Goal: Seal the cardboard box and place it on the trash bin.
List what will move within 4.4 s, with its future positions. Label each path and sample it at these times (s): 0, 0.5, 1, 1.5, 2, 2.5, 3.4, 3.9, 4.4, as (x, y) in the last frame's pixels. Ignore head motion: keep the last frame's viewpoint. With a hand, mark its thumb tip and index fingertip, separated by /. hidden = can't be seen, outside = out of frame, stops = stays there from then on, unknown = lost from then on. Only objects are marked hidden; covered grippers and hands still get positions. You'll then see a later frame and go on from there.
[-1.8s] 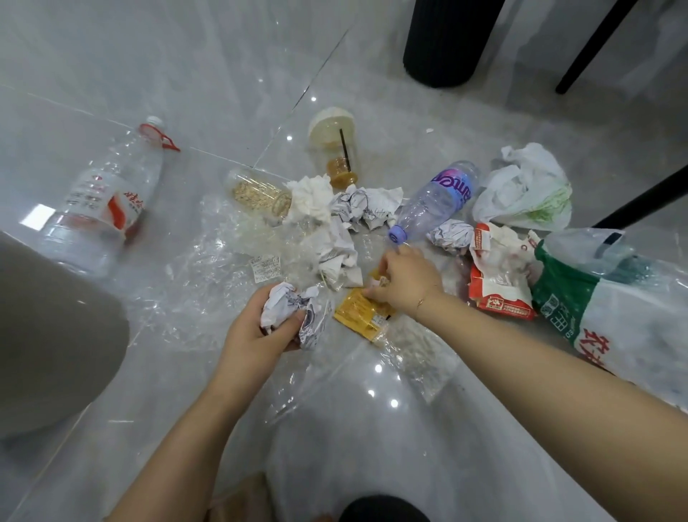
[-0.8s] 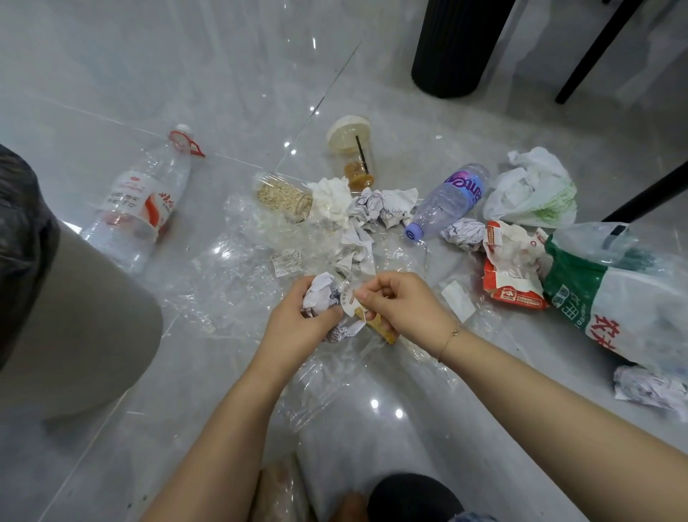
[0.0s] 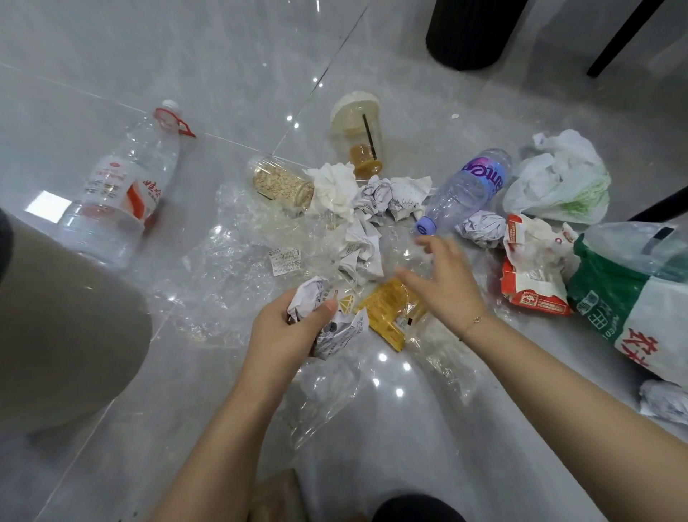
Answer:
crumpled white paper wad: (323, 315) (320, 309) (14, 340) outside outside stops
clear plastic wrapper: (328, 382) (339, 346) (147, 454) (20, 491) (93, 477) (264, 430) (349, 474) (327, 422) (325, 413)
left hand: (333, 299)/(333, 292) (330, 295)/(329, 292) (74, 302)/(67, 269) outside outside (227, 364)/(226, 373) (259, 381)/(303, 364) (292, 391)/(292, 378) (306, 400)/(300, 388)
right hand: (394, 269)/(413, 243) (409, 282)/(418, 284) (262, 328)/(243, 301) (158, 412)/(128, 388) (235, 388)/(212, 361) (371, 301)/(367, 276) (388, 359)/(366, 381) (339, 402)/(379, 305) (338, 394)/(357, 343)

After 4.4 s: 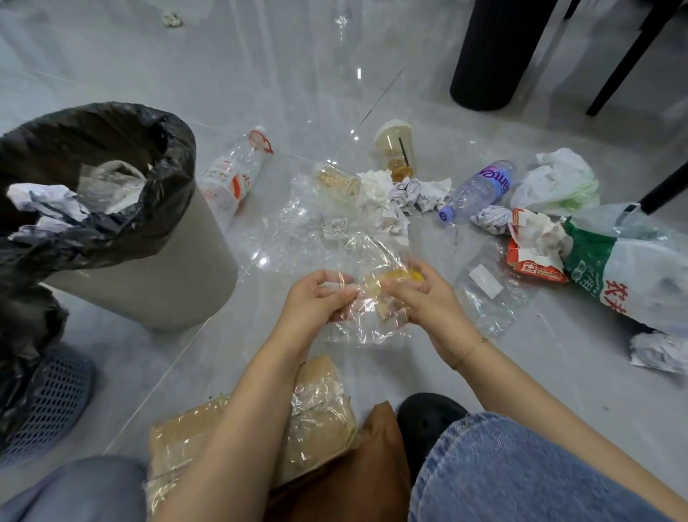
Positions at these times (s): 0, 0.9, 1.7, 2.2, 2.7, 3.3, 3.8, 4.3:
clear plastic wrapper: (371, 293) (368, 291) (74, 143) (144, 190) (123, 190) (112, 188) (103, 187) hidden
yellow packet: (392, 284) (392, 284) (392, 284) (392, 284) (392, 284) (392, 284) (392, 284) (408, 288)
left hand: (356, 294)/(353, 284) (363, 295)/(355, 269) (63, 161)/(39, 132) (148, 197)/(141, 178) (169, 197)/(153, 196) (170, 150)/(175, 124) (370, 278)/(376, 269) (401, 292)/(396, 262)
right hand: (379, 284)/(392, 263) (391, 291)/(392, 278) (254, 258)/(247, 210) (284, 276)/(271, 246) (298, 289)/(282, 264) (332, 277)/(319, 256) (433, 283)/(427, 266) (505, 296)/(507, 277)

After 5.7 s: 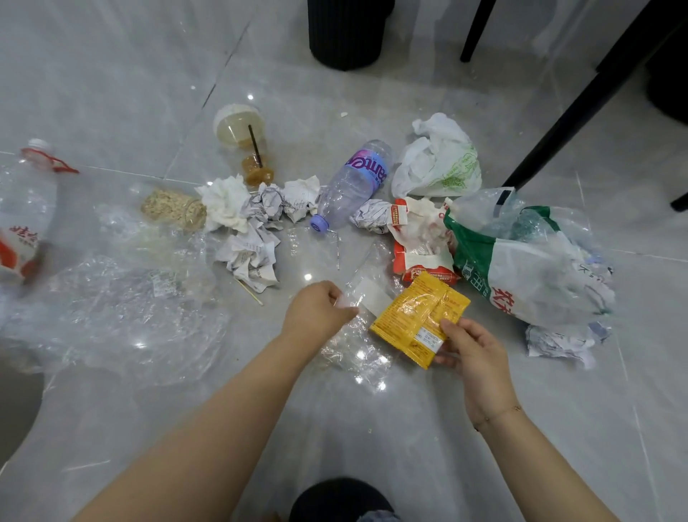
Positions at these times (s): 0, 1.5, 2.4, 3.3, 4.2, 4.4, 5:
yellow packet: (420, 317) (279, 369) (304, 369) (273, 373) (176, 330) (179, 328) (183, 331)
clear bag with white label: (363, 317) (214, 318) (315, 355) (292, 361) (202, 322) stops
small translucent sachet: hidden hidden hidden hidden (321, 347) (321, 346) (301, 331)
left hand: (357, 306)/(342, 302) (242, 353)/(253, 338) (290, 403)/(293, 344) (279, 377)/(257, 322) (193, 337)/(189, 329) stops
right hand: (441, 322)/(437, 324) (307, 370)/(302, 356) (328, 360)/(330, 321) (302, 343)/(296, 347) (324, 359)/(343, 327) (329, 338)/(356, 319) (311, 345)/(328, 338)

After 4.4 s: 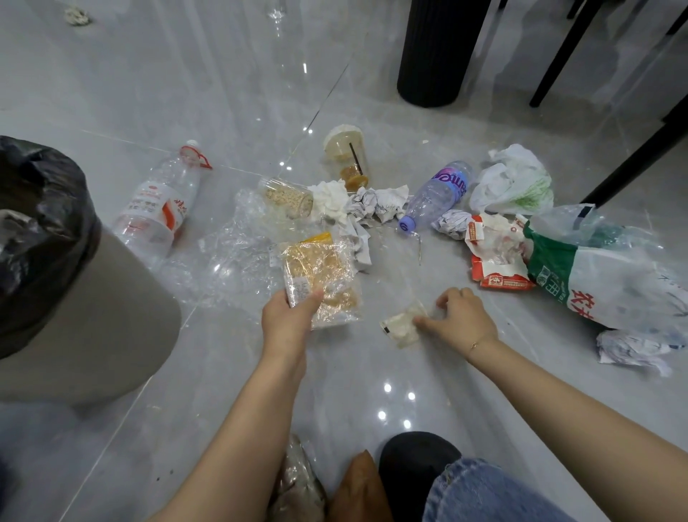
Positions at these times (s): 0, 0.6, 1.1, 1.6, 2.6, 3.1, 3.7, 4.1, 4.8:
yellow packet: (318, 277) (322, 279) (322, 282) (362, 296) (374, 306) (392, 295) (422, 286) (366, 338) (335, 357)
clear bag with white label: (320, 282) (322, 284) (322, 287) (360, 301) (374, 310) (390, 299) (420, 291) (368, 344) (338, 365)
small translucent sachet: (404, 325) (388, 310) (392, 309) (388, 320) (370, 312) (389, 298) (423, 300) (377, 342) hidden
large crinkled clear plastic sheet: (237, 258) (237, 258) (237, 258) (237, 258) (237, 258) (266, 241) (351, 320) (372, 371) (342, 370)
left hand: (323, 290)/(316, 286) (325, 289)/(319, 285) (322, 287)/(313, 281) (353, 302)/(353, 292) (372, 311)/(364, 294) (318, 307)/(290, 265) (320, 354)/(344, 357) (335, 370)/(340, 366) (313, 365)/(304, 362)
right hand: (414, 317)/(437, 306) (396, 323)/(411, 319) (406, 314)/(399, 320) (405, 302)/(395, 317) (376, 293)/(386, 303) (396, 286)/(398, 289) (431, 284)/(436, 272) (367, 325)/(378, 316) (328, 348)/(339, 333)

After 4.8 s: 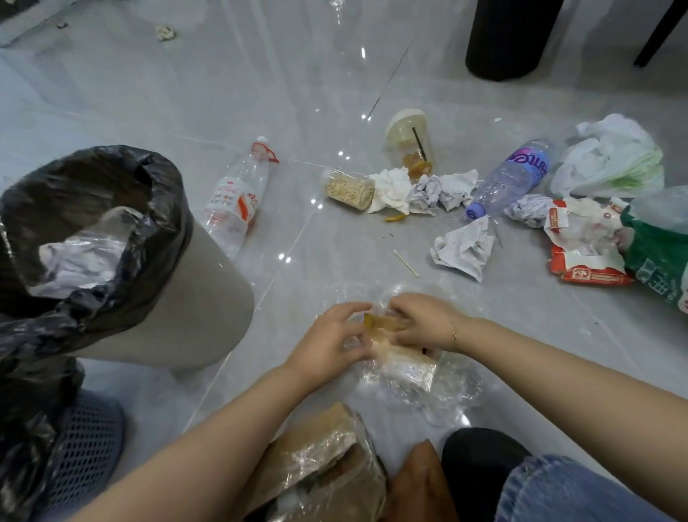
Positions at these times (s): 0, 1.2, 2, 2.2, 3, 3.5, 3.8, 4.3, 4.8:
large crinkled clear plastic sheet: (409, 361) (418, 339) (418, 319) (434, 321) (356, 290) (247, 251) (2, 134) (134, 225) (159, 241)
left hand: (377, 353)/(367, 350) (396, 332)/(378, 341) (386, 363)/(407, 310) (398, 319)/(405, 301) (399, 306)/(393, 292) (262, 272)/(243, 243) outside (85, 258)/(92, 205) (144, 235)/(124, 247)
right hand: (391, 338)/(402, 323) (425, 326)/(426, 314) (440, 338)/(428, 309) (450, 331)/(441, 303) (401, 295)/(365, 273) (342, 273)/(297, 271) (262, 319)/(226, 313) (249, 353)/(218, 349) (265, 343)/(233, 344)

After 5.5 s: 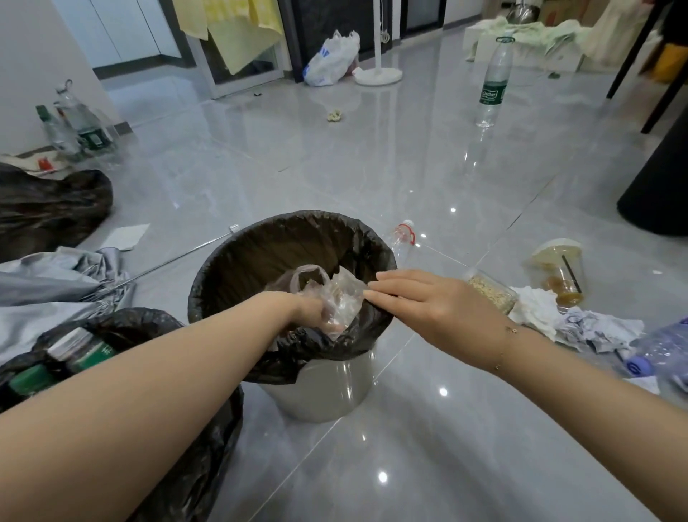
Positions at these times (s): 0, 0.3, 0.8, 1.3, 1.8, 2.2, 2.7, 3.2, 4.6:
large crinkled clear plastic sheet: (331, 305) (335, 303) (321, 282) (296, 282) stops
large clear bottle with red and white label: (400, 243) (400, 243) (400, 243) (400, 243) (400, 243) (398, 259) (428, 266) (510, 310) (64, 344)
black bin liner: (292, 293) (303, 292) (301, 292) (313, 283) stops
left hand: (325, 320)/(322, 319) (330, 335)/(297, 310) (314, 293)/(311, 274) (411, 293)/(416, 283) (476, 305)/(461, 284) (402, 279)/(383, 246) (426, 277)/(401, 238) (511, 330)/(468, 295) (60, 493)/(42, 452)
right hand: (404, 303)/(371, 293) (431, 306)/(418, 305) (410, 355)/(395, 323) (488, 368)/(470, 328) (596, 408)/(577, 371) (559, 418)/(543, 392) (558, 408)/(539, 372) (593, 437)/(580, 410) outside/(152, 252)

